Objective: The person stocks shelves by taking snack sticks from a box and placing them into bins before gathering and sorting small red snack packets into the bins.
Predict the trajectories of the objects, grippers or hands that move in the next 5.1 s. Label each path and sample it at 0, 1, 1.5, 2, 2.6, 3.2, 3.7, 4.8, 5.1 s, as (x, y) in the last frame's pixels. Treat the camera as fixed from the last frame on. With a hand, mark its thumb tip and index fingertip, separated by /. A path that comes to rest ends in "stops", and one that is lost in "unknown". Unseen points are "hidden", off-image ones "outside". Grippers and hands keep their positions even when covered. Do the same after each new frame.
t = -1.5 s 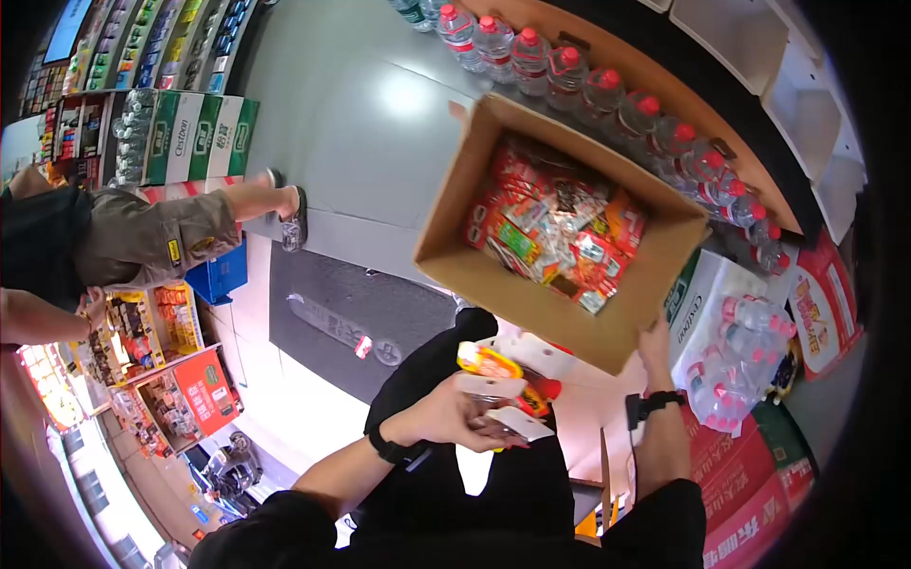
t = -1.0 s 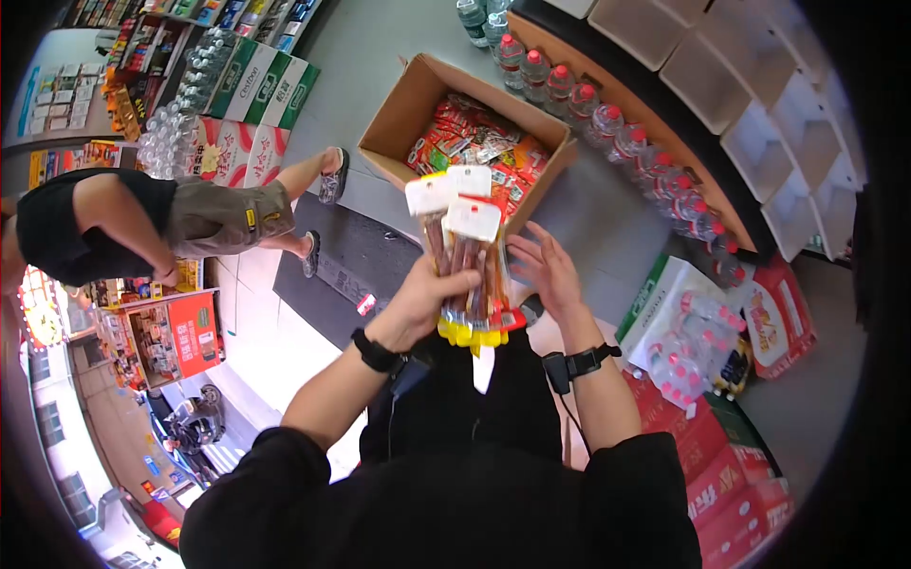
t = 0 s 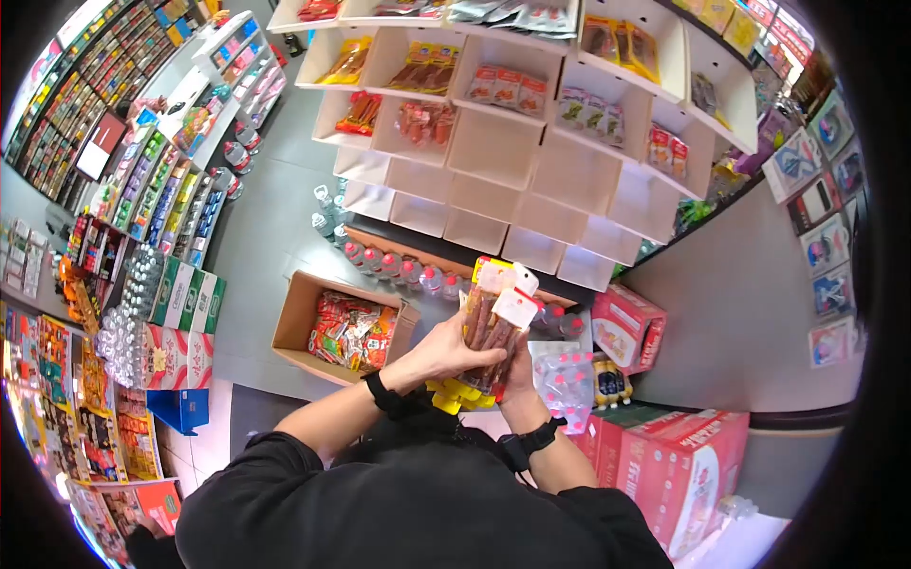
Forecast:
bunch of snack stick packets: (487, 336) (608, 204) (548, 160) (552, 145) (595, 174) (644, 207) (663, 255) (645, 229) (616, 208)
brown snack stick with yellow ends: hidden hidden hidden hidden (571, 120) (482, 169) (516, 164) (526, 152) (526, 152)
left hand: (501, 356)/(482, 307) (620, 198)/(582, 151) (547, 140)/(517, 132) (545, 129)/(524, 122) (583, 130)/(579, 136) (486, 179)/(488, 168) (511, 182)/(503, 175) (567, 176)/(562, 174) (601, 204)/(588, 186)
right hand: (528, 328)/(486, 307) (642, 190)/(597, 175) (573, 155)/(548, 148) (571, 139)/(551, 131) (631, 180)/(600, 165) (680, 198)/(645, 180) (700, 253)/(674, 230) (669, 229)/(640, 216) (631, 206)/(610, 190)

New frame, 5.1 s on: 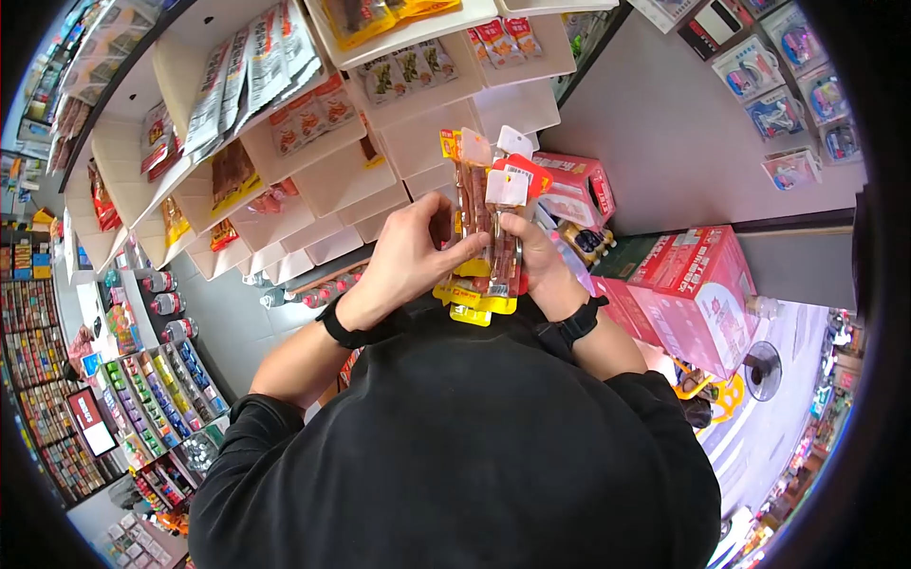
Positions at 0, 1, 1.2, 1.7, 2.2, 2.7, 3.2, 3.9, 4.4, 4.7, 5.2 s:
bunch of snack stick packets: (491, 228) (540, 313) (559, 322) (530, 290) (522, 289) (546, 298) (533, 288) (512, 280) (515, 282) (519, 288) (526, 299)
brown snack stick with yellow ends: hidden hidden hidden (486, 288) (348, 166) (348, 160) stops
brown snack stick with yellow ends: hidden hidden hidden hidden hidden hidden hidden (517, 224) (452, 215) (375, 198) (329, 165)
left hand: (474, 243)/(449, 225) (545, 320)/(521, 324) (565, 321)/(542, 327) (471, 287)/(452, 298) (348, 172)/(334, 160) (358, 176)/(351, 159) (360, 171)/(352, 155) (492, 267)/(488, 243) (407, 239)/(413, 229) (364, 222)/(368, 211) (329, 185)/(329, 183)
right hand: (505, 219)/(474, 198) (567, 300)/(525, 271) (583, 301)/(536, 276) (569, 277)/(527, 250) (568, 282)/(530, 249) (593, 297)/(556, 262) (576, 285)/(531, 261) (540, 260)/(516, 231) (547, 263)/(512, 240) (550, 267)/(516, 245) (559, 281)/(527, 259)

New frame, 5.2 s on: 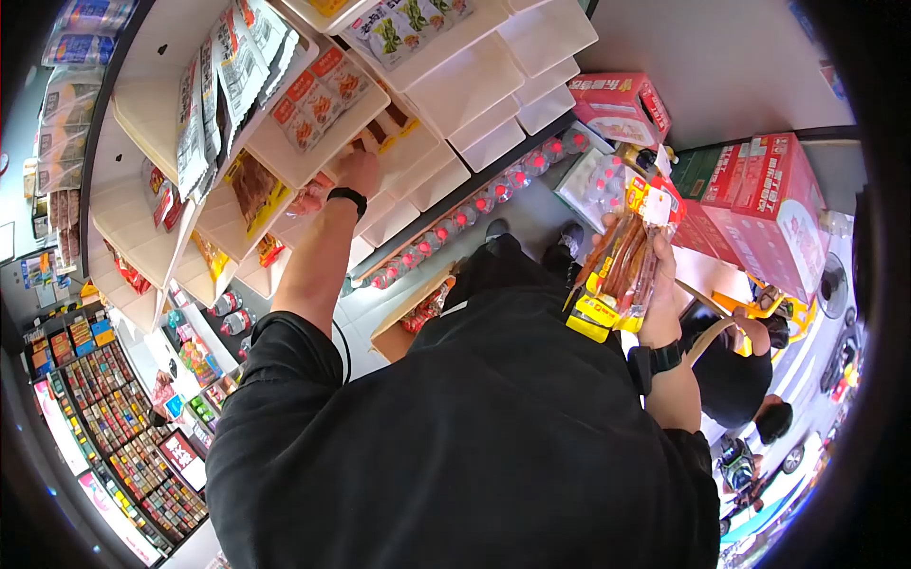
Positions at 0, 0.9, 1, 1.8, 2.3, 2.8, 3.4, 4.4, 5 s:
bunch of snack stick packets: (626, 259) (612, 243) (611, 245) (620, 260) (619, 268) (622, 267) (626, 252) (597, 248) (614, 252)
brown snack stick with yellow ends: (359, 145) (359, 163) (359, 163) (359, 163) hidden hidden hidden hidden hidden
brown snack stick with yellow ends: hidden (583, 228) (571, 235) (404, 210) (394, 122) (395, 122) hidden hidden hidden
brown snack stick with yellow ends: hidden hidden hidden hidden hidden hidden (603, 239) (367, 143) (378, 134)
left hand: (366, 166)/(364, 163) (585, 254)/(561, 238) (575, 249)/(555, 243) (428, 204)/(415, 189) (406, 113)/(382, 99) (395, 134)/(384, 114) (588, 279)/(573, 251) (364, 144)/(353, 137) (399, 150)/(383, 146)
right hand: (662, 234)/(617, 208) (647, 217)/(605, 186) (645, 220)/(609, 186) (661, 236)/(612, 201) (658, 247)/(614, 222) (660, 247)/(613, 218) (654, 233)/(615, 189) (626, 228)/(584, 204) (642, 230)/(597, 206)

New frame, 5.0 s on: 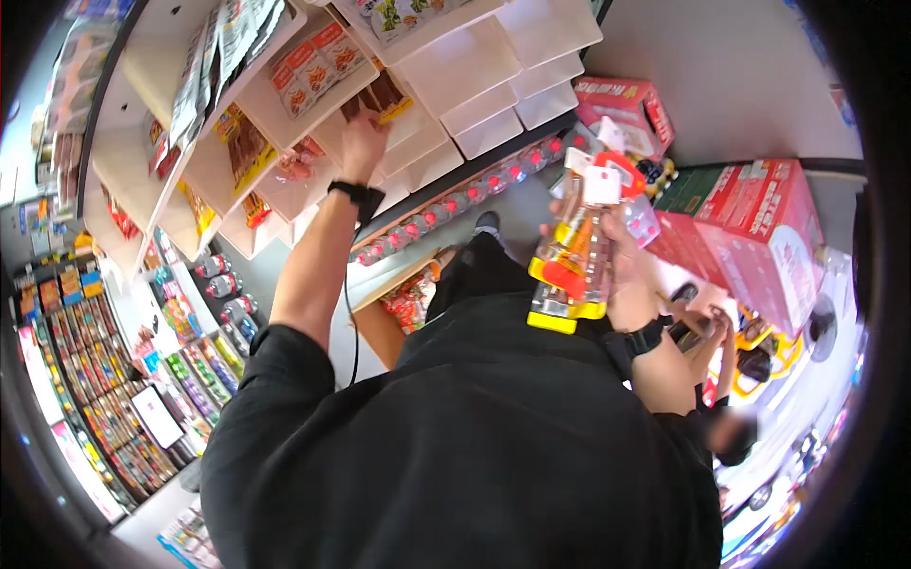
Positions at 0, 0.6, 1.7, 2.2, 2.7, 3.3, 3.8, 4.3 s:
bunch of snack stick packets: (581, 239) (570, 277) (542, 254) (566, 220) (570, 221) (554, 202) (553, 197) (510, 237)
brown snack stick with yellow ends: hidden (546, 274) (501, 257) (358, 128) (367, 110) hidden hidden hidden
orange snack stick with red ends: hidden hidden hidden (564, 206) (571, 211) (551, 192) (512, 186) (351, 265)
left hand: (389, 124)/(375, 119) (541, 304)/(529, 303) (490, 301)/(483, 275) (361, 128)/(359, 129) (377, 104)/(347, 92) (446, 155)/(431, 151) (506, 235)/(493, 222) (368, 299)/(360, 295)
right hand: (611, 218)/(569, 192) (565, 248)/(527, 243) (545, 225)/(506, 218) (567, 204)/(546, 189) (575, 208)/(559, 193) (557, 187)/(536, 171) (535, 184)/(507, 165) (501, 223)/(473, 211)

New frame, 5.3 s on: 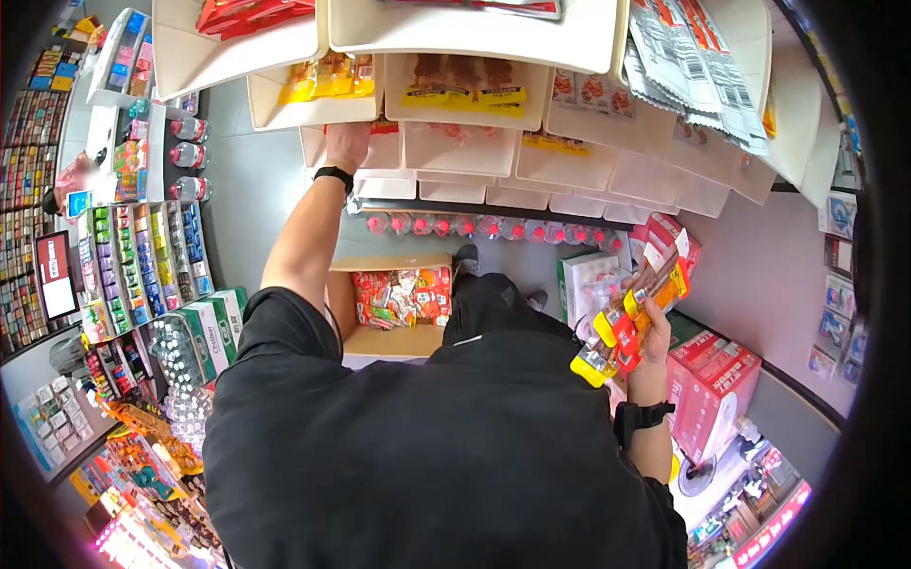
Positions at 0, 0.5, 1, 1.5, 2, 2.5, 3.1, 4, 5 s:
bunch of snack stick packets: (633, 313) (629, 293) (686, 325) (688, 327) (663, 330) (672, 310) (677, 305) (672, 337) (691, 342)
brown snack stick with yellow ends: hidden (626, 268) (679, 307) (671, 307) (602, 188) (642, 222) (671, 294) hidden hidden
orange snack stick with red ends: (648, 306) (649, 282) (698, 314) (697, 320) (673, 324) (681, 303) (686, 299) hidden (702, 312)
brown snack stick with yellow ends: hidden hidden hidden hidden hidden hidden (687, 274) hidden (706, 294)
left hand: (367, 122)/(367, 109) (542, 277)/(536, 275) (659, 343)/(652, 338) (655, 329)/(651, 319) (577, 220)/(586, 213) (605, 270)/(616, 261) (658, 310)/(658, 290) (578, 115)/(573, 108) (681, 344)/(678, 312)
right hand: (648, 301)/(641, 269) (640, 279)/(629, 250) (695, 315)/(682, 288) (691, 325)/(681, 302) (670, 321)/(660, 296) (677, 303)/(668, 276) (678, 308)/(675, 274) (677, 332)/(673, 307) (702, 332)/(690, 306)

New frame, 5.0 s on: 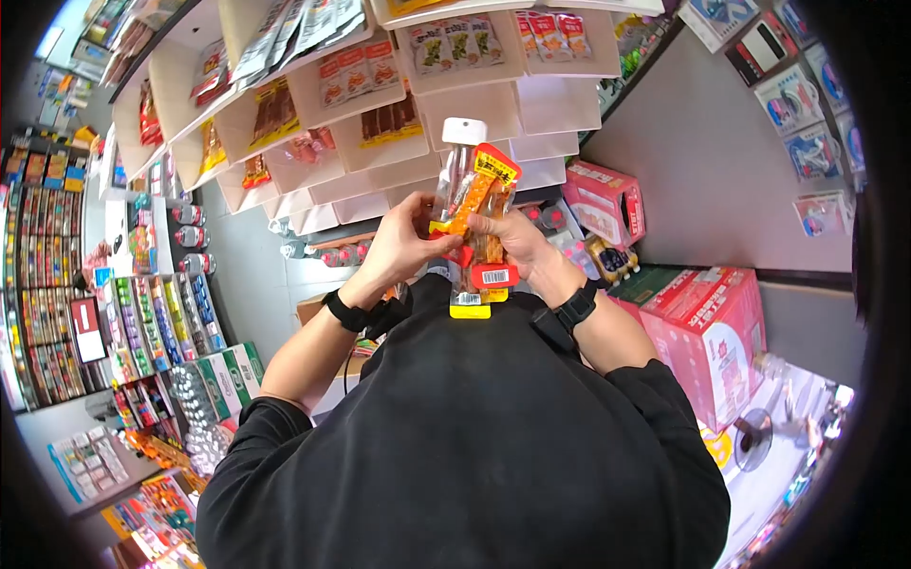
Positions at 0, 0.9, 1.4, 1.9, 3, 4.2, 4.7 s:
bunch of snack stick packets: (478, 235) (359, 223) (343, 202) (355, 197) (385, 220) (524, 243) (512, 233)
orange snack stick with red ends: (474, 196) (337, 201) (242, 199) hidden hidden hidden hidden
brown snack stick with yellow ends: (454, 174) (341, 169) (333, 165) (353, 161) (320, 175) (374, 132) hidden
left hand: (460, 240)/(444, 209) (315, 224)/(314, 212) (231, 195)/(234, 194) (248, 144)/(245, 142) (328, 185)/(324, 187) (369, 122)/(366, 111) (367, 120)/(367, 104)
right hand: (472, 215)/(456, 197) (355, 219)/(352, 200) (338, 201)/(340, 196) (350, 197)/(358, 193) (373, 204)/(371, 201) (522, 228)/(514, 219) (512, 213)/(509, 202)

